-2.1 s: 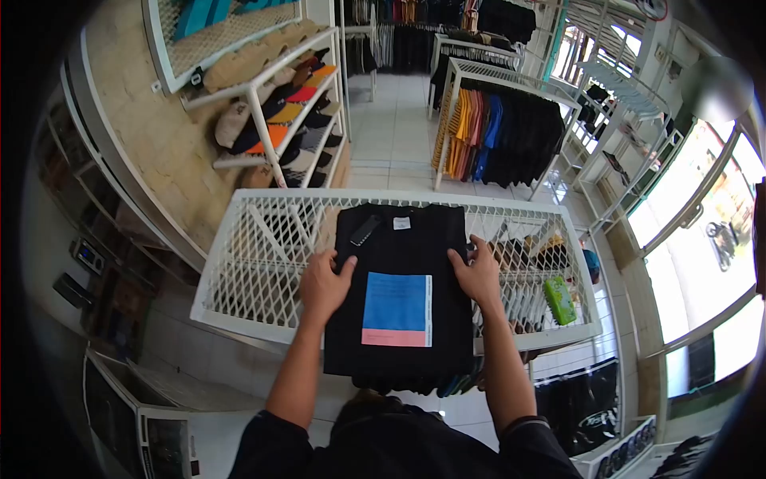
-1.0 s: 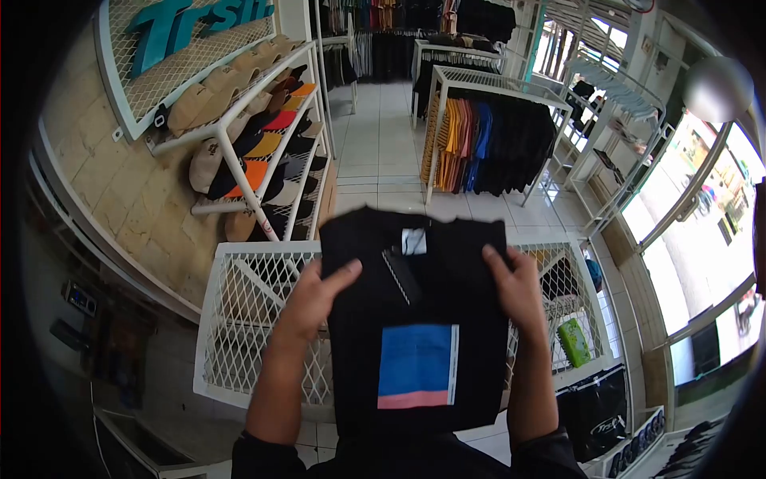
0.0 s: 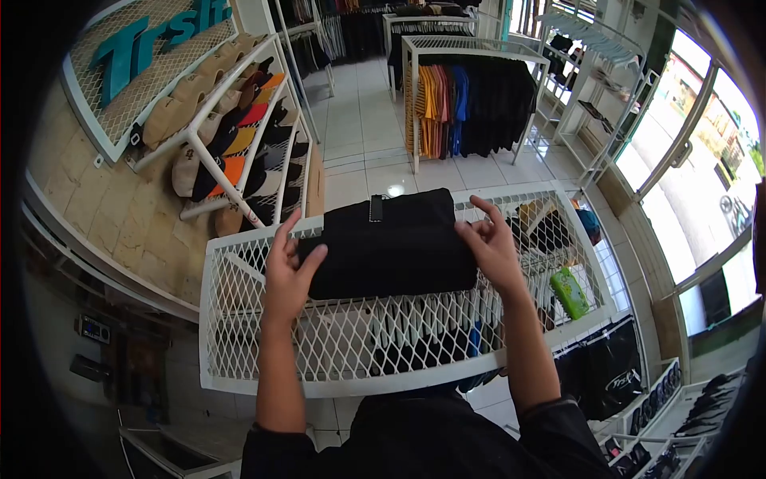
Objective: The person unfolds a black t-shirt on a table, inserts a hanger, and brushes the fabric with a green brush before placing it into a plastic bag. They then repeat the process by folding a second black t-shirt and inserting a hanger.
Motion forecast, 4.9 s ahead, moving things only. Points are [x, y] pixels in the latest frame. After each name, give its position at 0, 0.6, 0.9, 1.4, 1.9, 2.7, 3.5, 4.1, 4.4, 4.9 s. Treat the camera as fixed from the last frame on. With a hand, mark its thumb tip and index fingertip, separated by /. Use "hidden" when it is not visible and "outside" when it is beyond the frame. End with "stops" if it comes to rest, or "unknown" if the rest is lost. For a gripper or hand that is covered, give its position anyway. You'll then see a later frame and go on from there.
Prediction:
black t-shirt with blue and pink print: [387, 249] [384, 238] [387, 290] [403, 338] [411, 342] [419, 333] [401, 314] [399, 315] [397, 307] [394, 315]
left hand: [323, 250]/[299, 212] [320, 251]/[306, 218] [308, 305]/[293, 276] [354, 394]/[332, 362] [368, 417]/[350, 393] [459, 305]/[440, 289] [431, 211]/[425, 216] [387, 225]/[384, 232] [344, 229]/[332, 229] [307, 231]/[302, 233]
right hand: [453, 236]/[463, 203] [454, 214]/[459, 214] [480, 262]/[485, 262] [483, 356]/[497, 326] [479, 390]/[498, 357] [467, 386]/[474, 380] [452, 382]/[468, 374] [429, 221]/[434, 210] [420, 215]/[430, 211] [458, 196]/[457, 199]

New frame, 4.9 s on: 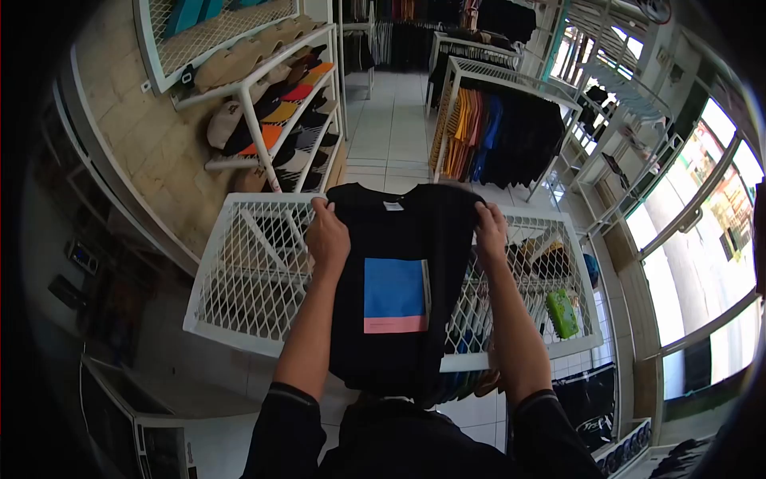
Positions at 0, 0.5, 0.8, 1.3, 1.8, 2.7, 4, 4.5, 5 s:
black t-shirt with blue and pink print: [395, 299] [398, 276] [405, 282] [398, 303] [393, 317] [388, 337] [387, 320] [406, 302] [416, 298]
left hand: [332, 202]/[326, 203] [325, 176]/[316, 172] [340, 275]/[322, 267] [327, 373]/[316, 376] [329, 382]/[331, 367] [301, 375]/[312, 360] [315, 377]/[304, 368] [330, 384]/[323, 380] [361, 255]/[359, 249]
right hand: [477, 203]/[475, 206] [492, 171]/[499, 170] [499, 251]/[503, 252] [457, 356]/[465, 363] [431, 391]/[441, 385] [504, 363]/[483, 367] [314, 215]/[329, 203] [351, 183]/[362, 183] [412, 208]/[418, 213]

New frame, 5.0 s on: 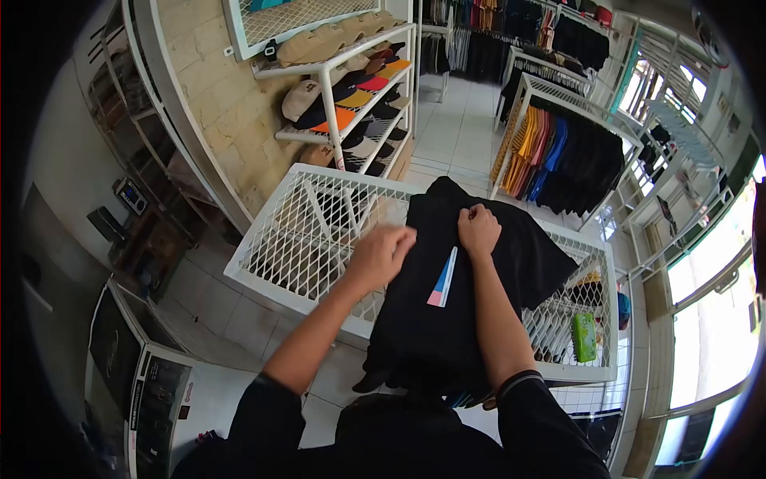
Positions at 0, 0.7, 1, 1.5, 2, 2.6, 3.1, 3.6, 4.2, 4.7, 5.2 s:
black t-shirt with blue and pink print: [452, 293] [431, 285] [414, 282] [414, 285] [421, 281] [416, 297] [398, 309] [399, 305] [411, 285] [416, 284] [433, 268]
left hand: [412, 237]/[411, 233] [371, 158]/[369, 156] [335, 134]/[330, 132] [337, 253]/[329, 245] [298, 314]/[311, 311] [321, 333]/[343, 330] [281, 328]/[288, 321] [290, 318]/[299, 313] [310, 266]/[320, 258] [328, 213]/[339, 216] [350, 163]/[358, 169]
right hand: [466, 208]/[471, 214] [464, 205]/[469, 214] [463, 211]/[468, 216] [459, 214]/[468, 213] [508, 349]/[513, 343] [499, 377]/[498, 374] [511, 379]/[503, 373] [513, 362]/[510, 360] [508, 311]/[523, 297] [546, 257]/[553, 243] [552, 215]/[562, 211]

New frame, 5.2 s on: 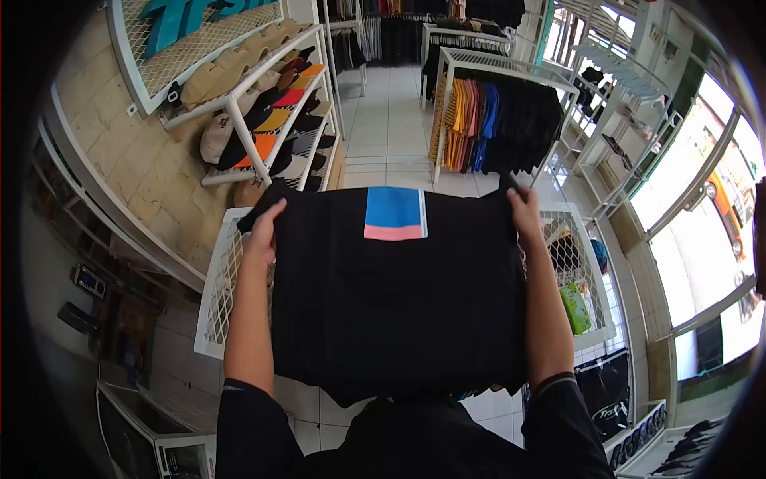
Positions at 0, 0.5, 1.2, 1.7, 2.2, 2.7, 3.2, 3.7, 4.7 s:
black t-shirt with blue and pink print: [399, 281] [401, 288] [403, 293] [399, 300] [400, 318] [424, 324] stops
left hand: [280, 198]/[291, 201] [300, 215]/[279, 201] [301, 237]/[281, 215] [288, 351]/[268, 311] [278, 372]/[266, 344] [360, 424]/[347, 400] outside outside outside
right hand: [508, 193]/[518, 185] [494, 208]/[504, 192] [490, 220]/[507, 205] [517, 337]/[543, 305] [533, 365]/[554, 347] [488, 444]/[507, 434] outside outside outside

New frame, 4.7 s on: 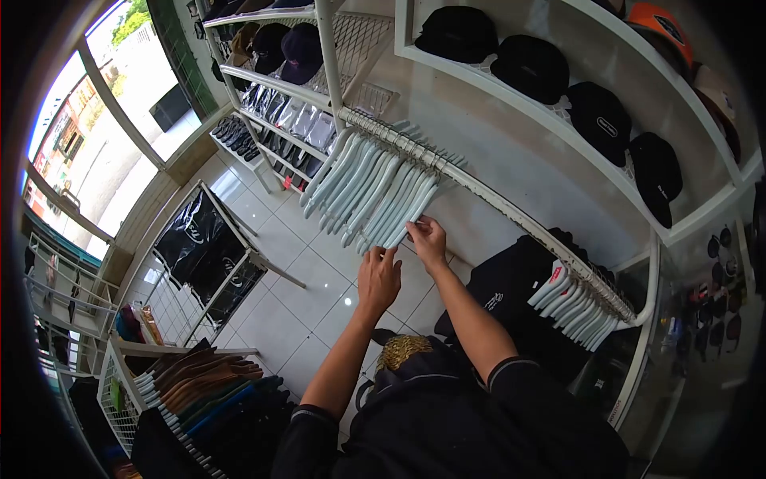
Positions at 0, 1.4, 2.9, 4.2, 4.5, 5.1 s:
black t-shirt with blue and pink print: [156, 449] [156, 449] outside outside stops
white hanger with red label: [418, 208] [205, 377] [196, 457] [173, 462] [160, 456] [156, 439]
left hand: [399, 262]/[395, 247] [242, 430]/[216, 425] outside outside outside outside
right hand: [406, 221]/[413, 214] [225, 389]/[222, 376] [194, 439]/[179, 452] [179, 468]/[168, 463] [165, 460]/[147, 457] [177, 473]/outside

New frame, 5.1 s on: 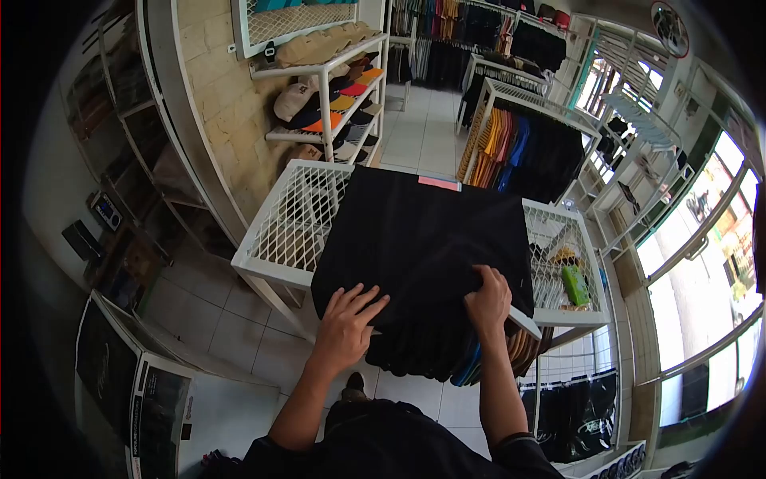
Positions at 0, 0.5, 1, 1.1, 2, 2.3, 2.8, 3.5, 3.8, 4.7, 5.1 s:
black t-shirt with blue and pink print: [425, 245] [434, 253] [461, 259] [461, 262] [449, 255] [438, 250] [428, 244] [434, 238] [440, 237] [433, 250] [426, 259]
left hand: [368, 321]/[386, 295] [386, 271]/[382, 258] [383, 265]/[378, 255] [383, 264]/[378, 253] [390, 272]/[377, 271] [389, 276]/[378, 271] [391, 275]/[384, 252] [391, 247]/[377, 242] [391, 248]/[377, 227] [354, 303]/[359, 290] [342, 302]/[338, 303]
right hand: [478, 292]/[478, 269] [487, 288]/[486, 274] [545, 318]/[553, 302] [543, 330]/[550, 314] [499, 292]/[506, 298] [497, 294]/[509, 292] [494, 292]/[513, 272] [482, 260]/[490, 261] [489, 258]/[501, 256] [477, 322]/[483, 302] [485, 327]/[485, 326]

